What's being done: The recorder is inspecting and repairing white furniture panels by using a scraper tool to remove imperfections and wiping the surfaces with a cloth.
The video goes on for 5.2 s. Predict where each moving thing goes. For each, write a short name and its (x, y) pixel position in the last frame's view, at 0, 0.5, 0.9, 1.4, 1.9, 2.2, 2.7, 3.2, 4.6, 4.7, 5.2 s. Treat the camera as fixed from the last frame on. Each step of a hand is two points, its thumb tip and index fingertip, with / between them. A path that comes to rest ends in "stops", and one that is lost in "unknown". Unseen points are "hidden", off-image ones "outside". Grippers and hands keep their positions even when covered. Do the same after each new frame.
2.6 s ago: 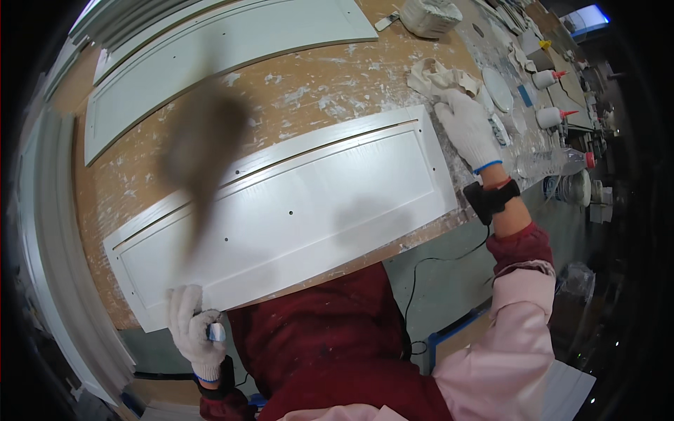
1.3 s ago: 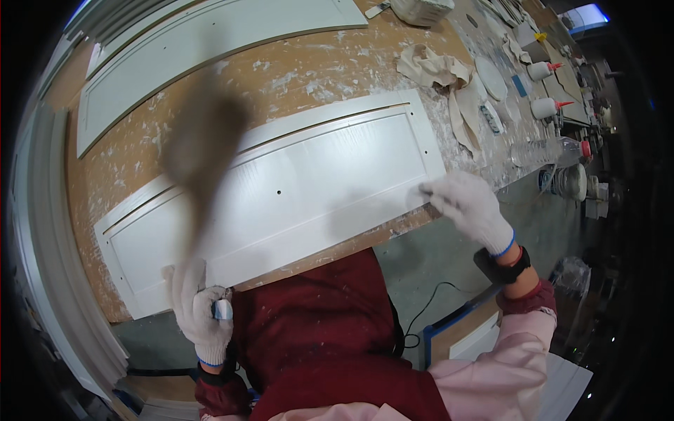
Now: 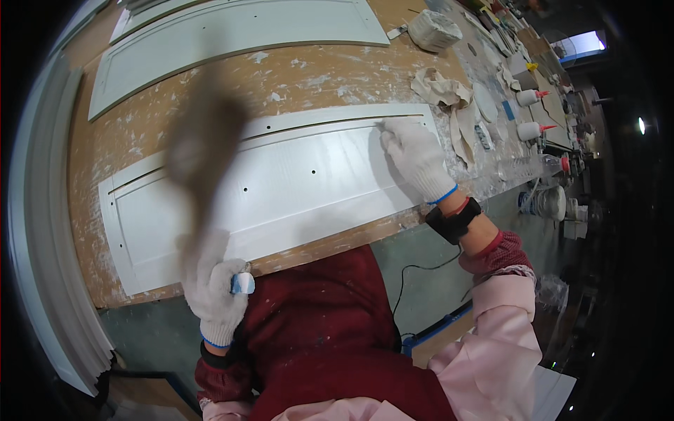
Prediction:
white grooved furniture panel: (276, 187) (277, 186) (276, 186) (276, 186) (277, 185) (276, 188) (277, 187) (291, 197) (274, 189) stops
thin metal scraper blade: (381, 126) (387, 120) (390, 118) (361, 128) (385, 118) (293, 164) (400, 168) (427, 183) (373, 109) (347, 113) (387, 108)
small blue and white tube: (242, 283) (242, 283) (242, 284) (239, 285) (241, 282) (241, 283) (239, 290) (237, 305) (247, 290) (247, 288) (247, 284)
left hand: (239, 267)/(231, 268) (239, 267)/(231, 268) (238, 267)/(231, 269) (235, 266)/(229, 269) (237, 265)/(230, 265) (238, 267)/(229, 269) (235, 270)/(227, 273) (235, 275)/(223, 285) (242, 268)/(234, 270) stops
right hand: (382, 137)/(383, 133) (388, 132)/(387, 125) (392, 128)/(395, 121) (366, 142)/(367, 134) (383, 128)/(386, 125) (308, 175)/(303, 161) (398, 181)/(393, 172) (427, 185)/(425, 187) (378, 124)/(381, 122) (357, 125)/(359, 121) (386, 121)/(390, 115)

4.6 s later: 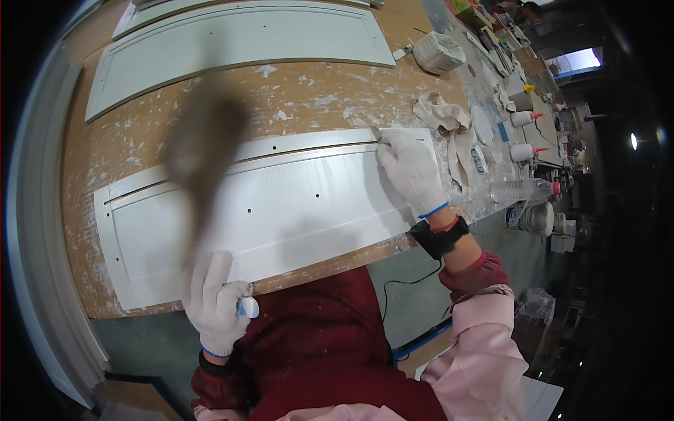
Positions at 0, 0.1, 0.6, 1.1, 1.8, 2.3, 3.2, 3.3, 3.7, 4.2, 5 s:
white grooved furniture panel: (276, 208) (274, 208) (274, 209) (276, 206) (276, 208) (277, 205) (276, 207) (276, 209) (252, 211) (232, 210) (223, 211)
thin metal scraper blade: (376, 133) (351, 135) (390, 131) (304, 138) (395, 122) (244, 159) (404, 128) (396, 129) (311, 134) hidden hidden
small blue and white tube: (247, 307) (247, 306) (247, 301) (244, 300) (245, 299) (244, 297) (249, 297) (252, 297) (258, 296) (268, 292) (273, 290)
left hand: (242, 286)/(234, 288) (241, 286)/(233, 288) (240, 285)/(235, 286) (242, 282)/(233, 282) (242, 283)/(234, 283) (243, 282)/(234, 282) (243, 282)/(237, 281) (246, 282)/(240, 281) (257, 282)/(243, 280) (256, 280)/(247, 278) (258, 281)/(250, 264)
right hand: (380, 148)/(383, 145) (361, 149)/(362, 144) (388, 145)/(391, 139) (313, 153)/(313, 147) (393, 134)/(398, 134) (265, 167)/(265, 161) (401, 137)/(410, 136) (394, 136)/(402, 135) (312, 143)/(324, 139) (168, 168)/(184, 162) (117, 236)/(115, 231)

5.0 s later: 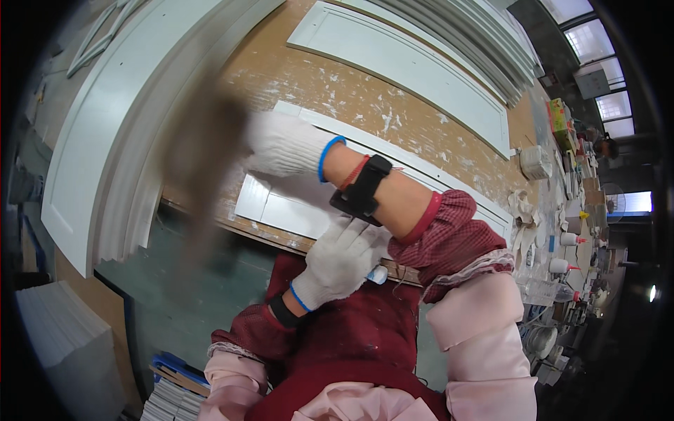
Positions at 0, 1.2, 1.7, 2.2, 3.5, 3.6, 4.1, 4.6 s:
white grooved furniture panel: (374, 195) (372, 189) (372, 189) (374, 190) (410, 213) (410, 214) (434, 222) (428, 227)
thin metal scraper blade: hidden hidden hidden hidden (453, 251) (480, 262) (498, 269) (501, 274)
small blue and white tube: (377, 275) (380, 276) (377, 276) (329, 323) (294, 245) (324, 251) (400, 277) (385, 273)
left hand: (369, 262)/(369, 246) (369, 265)/(373, 253) (370, 268)/(367, 260) (331, 306)/(332, 298) (314, 234)/(314, 225) (336, 243)/(341, 234) (399, 265)/(410, 260) (392, 261)/(396, 258)
right hand: (262, 150)/(259, 146) (265, 209)/(268, 200) (272, 215)/(271, 207) (331, 247)/(317, 236) (449, 262)/(453, 253) (473, 270)/(477, 264) (493, 277)/(497, 271) (496, 280)/(500, 273)

